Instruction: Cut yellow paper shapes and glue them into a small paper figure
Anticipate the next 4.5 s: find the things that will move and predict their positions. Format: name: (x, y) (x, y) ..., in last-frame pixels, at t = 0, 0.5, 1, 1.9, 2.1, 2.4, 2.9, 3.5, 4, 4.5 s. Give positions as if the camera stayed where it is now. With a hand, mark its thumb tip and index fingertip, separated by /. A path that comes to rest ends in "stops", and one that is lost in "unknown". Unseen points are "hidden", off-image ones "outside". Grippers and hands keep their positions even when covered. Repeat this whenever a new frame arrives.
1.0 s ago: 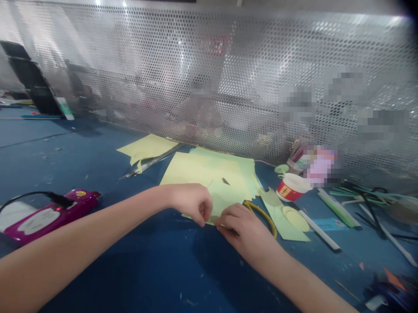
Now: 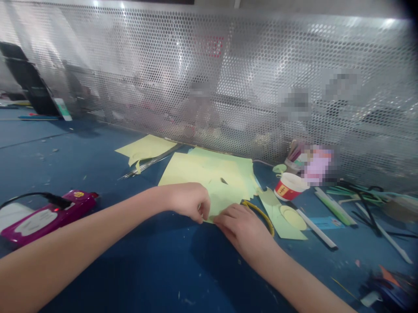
light green paper sheet: (218, 202) (217, 202) (217, 201) (215, 201) (215, 201) (215, 201) (215, 200) (226, 191) (242, 180) (251, 159)
left hand: (201, 221)/(206, 221) (200, 219)/(206, 220) (201, 219)/(204, 219) (195, 215)/(199, 216) (194, 213)/(199, 215) (192, 216)/(198, 215) (194, 210)/(200, 213) (215, 197)/(216, 198) (245, 181)/(240, 183) (257, 178)/(260, 177)
right hand: (218, 223)/(214, 226) (220, 222)/(214, 226) (220, 223)/(215, 227) (222, 223)/(218, 226) (222, 222)/(218, 225) (221, 222)/(217, 225) (222, 222)/(219, 224) (232, 203)/(228, 204) (252, 185)/(245, 184) (270, 180)/(263, 170)

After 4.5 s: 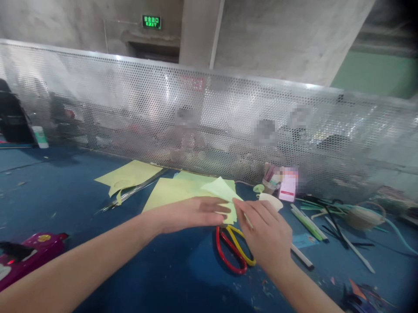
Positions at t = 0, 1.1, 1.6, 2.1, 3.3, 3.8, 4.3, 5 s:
light green paper sheet: (222, 192) (186, 160) (206, 172) (205, 174) (211, 186) (211, 192) (206, 198) (219, 201)
scissors with red and yellow handles: (226, 233) (236, 213) (236, 210) hidden hidden (234, 213) (237, 214) (227, 222)
left hand: (224, 213)/(231, 209) (180, 172)/(180, 170) (197, 182)/(199, 184) (195, 183)/(197, 184) (202, 192)/(204, 193) (205, 197)/(207, 199) (202, 201)/(202, 204) (212, 208)/(215, 205)
right hand: (239, 210)/(234, 201) (232, 215)/(232, 225) (233, 212)/(229, 224) unknown

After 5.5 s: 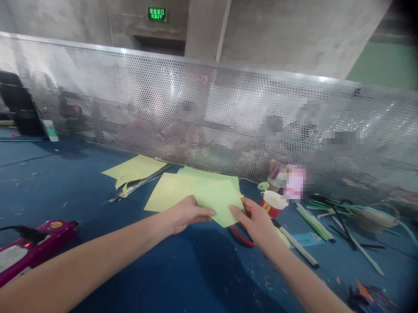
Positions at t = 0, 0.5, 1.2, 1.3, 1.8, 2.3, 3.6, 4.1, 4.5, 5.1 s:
light green paper sheet: (220, 201) (208, 225) (200, 237) (200, 236) (204, 234) (205, 233) (231, 192) (222, 180) stops
left hand: (218, 214)/(217, 201) (194, 232)/(197, 220) (192, 288)/(203, 280) (194, 290)/(203, 281) (201, 272)/(204, 277) (203, 272)/(204, 276) (231, 211)/(232, 191) (216, 183)/(218, 185) stops
right hand: (231, 206)/(230, 205) (215, 231)/(220, 223) (211, 276)/(208, 273) (211, 276)/(209, 275) (211, 270)/(209, 276) (211, 268)/(213, 275) (241, 199)/(238, 202) (242, 197)/(240, 198) (242, 198)/(240, 201) (243, 198)/(243, 204)

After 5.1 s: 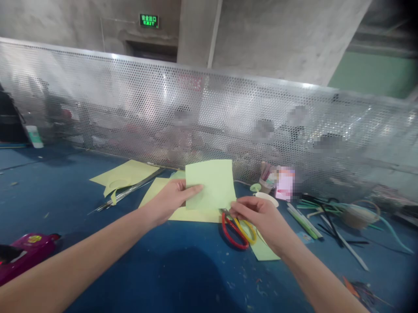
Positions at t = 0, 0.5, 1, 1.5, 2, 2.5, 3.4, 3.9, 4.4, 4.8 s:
light green paper sheet: (210, 183) (211, 186) (212, 188) (219, 183) (222, 196) (218, 228) (218, 233) (223, 228) (222, 215) (218, 189)
left hand: (204, 187)/(208, 189) (206, 190)/(209, 192) (207, 191)/(210, 191) (199, 182)/(221, 185) (219, 202)/(228, 201) (214, 214)/(216, 215) (208, 216)/(208, 214) (213, 216)/(215, 211) (215, 210)/(217, 216) (218, 210)/(221, 212)
right hand: (230, 203)/(230, 208) (230, 202)/(232, 209) (229, 202)/(236, 213) (236, 197)/(244, 211) (239, 201)/(244, 208) (224, 215)/(220, 204) (224, 214)/(220, 211) (224, 214)/(221, 213) (223, 215)/(226, 219) (223, 206)/(225, 219)

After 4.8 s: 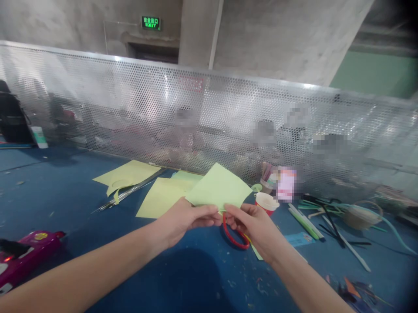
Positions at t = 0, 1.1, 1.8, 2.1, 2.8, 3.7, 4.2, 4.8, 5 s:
left hand: (219, 208)/(222, 210) (219, 204)/(220, 208) (219, 205)/(218, 206) (217, 201)/(216, 206) (214, 199)/(212, 206) (215, 200)/(214, 209) (214, 200)/(213, 208) (216, 202)/(213, 216) (216, 203)/(212, 218)
right hand: (224, 205)/(226, 218) (227, 204)/(227, 216) (229, 202)/(227, 211) (227, 202)/(224, 205) (230, 199)/(230, 208) unknown

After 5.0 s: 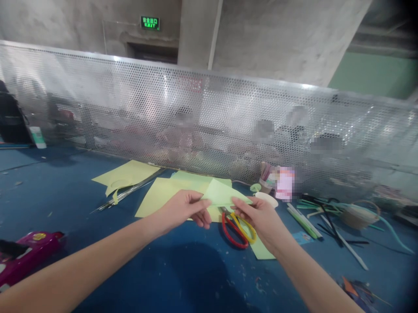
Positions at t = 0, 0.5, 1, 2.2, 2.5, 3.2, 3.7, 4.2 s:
light green paper sheet: (220, 194) (219, 197) (215, 207) (219, 203) (219, 205) (222, 211) (219, 225) (223, 223)
left hand: (215, 202)/(211, 218) (213, 205)/(210, 218) (210, 211)/(209, 222) (217, 211)/(216, 222) (218, 214)/(215, 224) (221, 221)/(217, 235) (224, 223)/(227, 235) (218, 233)/(219, 247)
right hand: (232, 199)/(233, 205) (229, 202)/(228, 206) (225, 205)/(227, 215) (228, 201)/(231, 212) (229, 201)/(232, 213) (227, 202)/(234, 214) (222, 209)/(224, 217) (219, 210)/(228, 225)

